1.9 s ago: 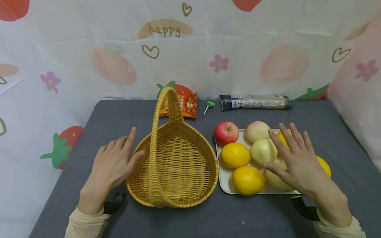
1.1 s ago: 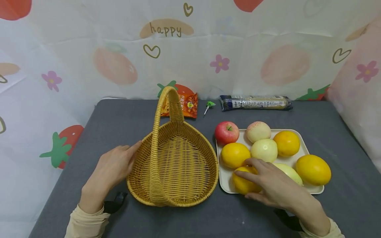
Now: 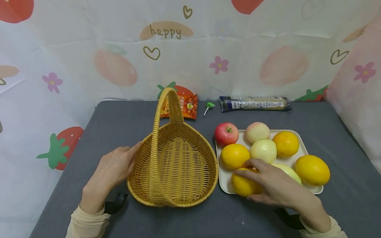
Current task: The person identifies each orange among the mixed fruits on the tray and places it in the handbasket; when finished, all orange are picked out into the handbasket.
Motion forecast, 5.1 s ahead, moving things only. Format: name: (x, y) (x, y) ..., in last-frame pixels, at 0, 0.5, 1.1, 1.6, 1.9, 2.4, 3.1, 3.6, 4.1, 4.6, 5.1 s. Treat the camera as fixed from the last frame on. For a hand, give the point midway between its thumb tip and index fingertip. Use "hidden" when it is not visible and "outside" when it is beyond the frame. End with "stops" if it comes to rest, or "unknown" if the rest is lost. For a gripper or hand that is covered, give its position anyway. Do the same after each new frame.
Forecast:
orange: (247, 182) (247, 174) (242, 153) (216, 150) (207, 155) (199, 163) (195, 173) stops
right hand: (236, 181) (237, 173) (231, 153) (210, 153) (201, 157) (193, 163) (187, 172) (188, 173) (188, 174) (188, 174) (191, 170)

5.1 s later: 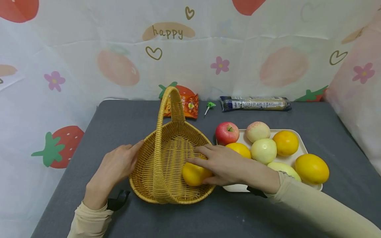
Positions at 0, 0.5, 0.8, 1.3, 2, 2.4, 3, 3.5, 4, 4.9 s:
orange: (311, 169) (311, 169) (311, 169) (311, 169) (310, 168) (310, 168) (310, 168) (310, 156) (289, 138) (213, 130)
right hand: (193, 168) (226, 150) (261, 149) (293, 161) (294, 166) (293, 165) (293, 165) (294, 156) (275, 141) (206, 133)

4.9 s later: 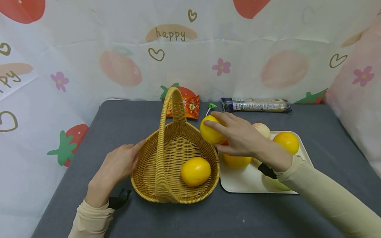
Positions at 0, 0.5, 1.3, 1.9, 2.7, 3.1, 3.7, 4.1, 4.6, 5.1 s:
orange: (214, 130) (194, 140) (192, 149) stops
right hand: (207, 133) (189, 142) (187, 148) unknown

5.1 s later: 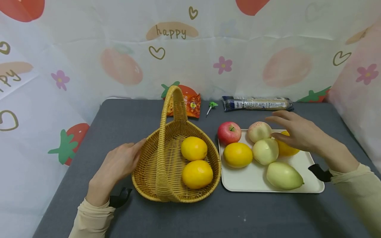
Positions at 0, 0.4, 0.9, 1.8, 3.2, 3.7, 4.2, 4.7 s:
orange: (288, 143) (288, 143) (288, 143) (293, 138) (188, 127) (164, 142) (167, 148) (168, 147)
right hand: (261, 128) (278, 136) (275, 143) (278, 136) (183, 129) (161, 143) (162, 148) (167, 147)

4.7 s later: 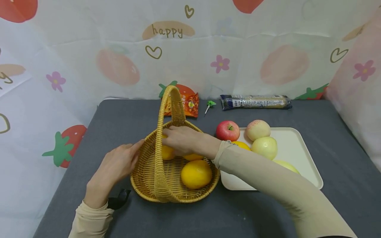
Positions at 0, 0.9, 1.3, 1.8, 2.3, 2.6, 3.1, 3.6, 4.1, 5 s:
orange: (239, 147) (239, 147) (239, 147) (239, 147) (239, 147) (239, 147) (239, 147) (236, 154) (236, 157) (228, 140)
right hand: (166, 148) (166, 145) (167, 144) (181, 138) (222, 130) (236, 141) (233, 152) (228, 156) (229, 155) (224, 136)

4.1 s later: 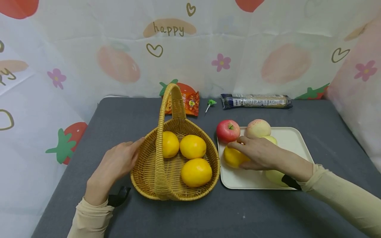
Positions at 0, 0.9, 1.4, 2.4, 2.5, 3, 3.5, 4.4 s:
orange: (238, 155) (231, 138) (216, 135) (185, 141) (183, 142) (163, 155) (158, 165) (162, 172)
right hand: (229, 154) (225, 134) (211, 131) (182, 136) (180, 137) (162, 156) (156, 169) (157, 173)

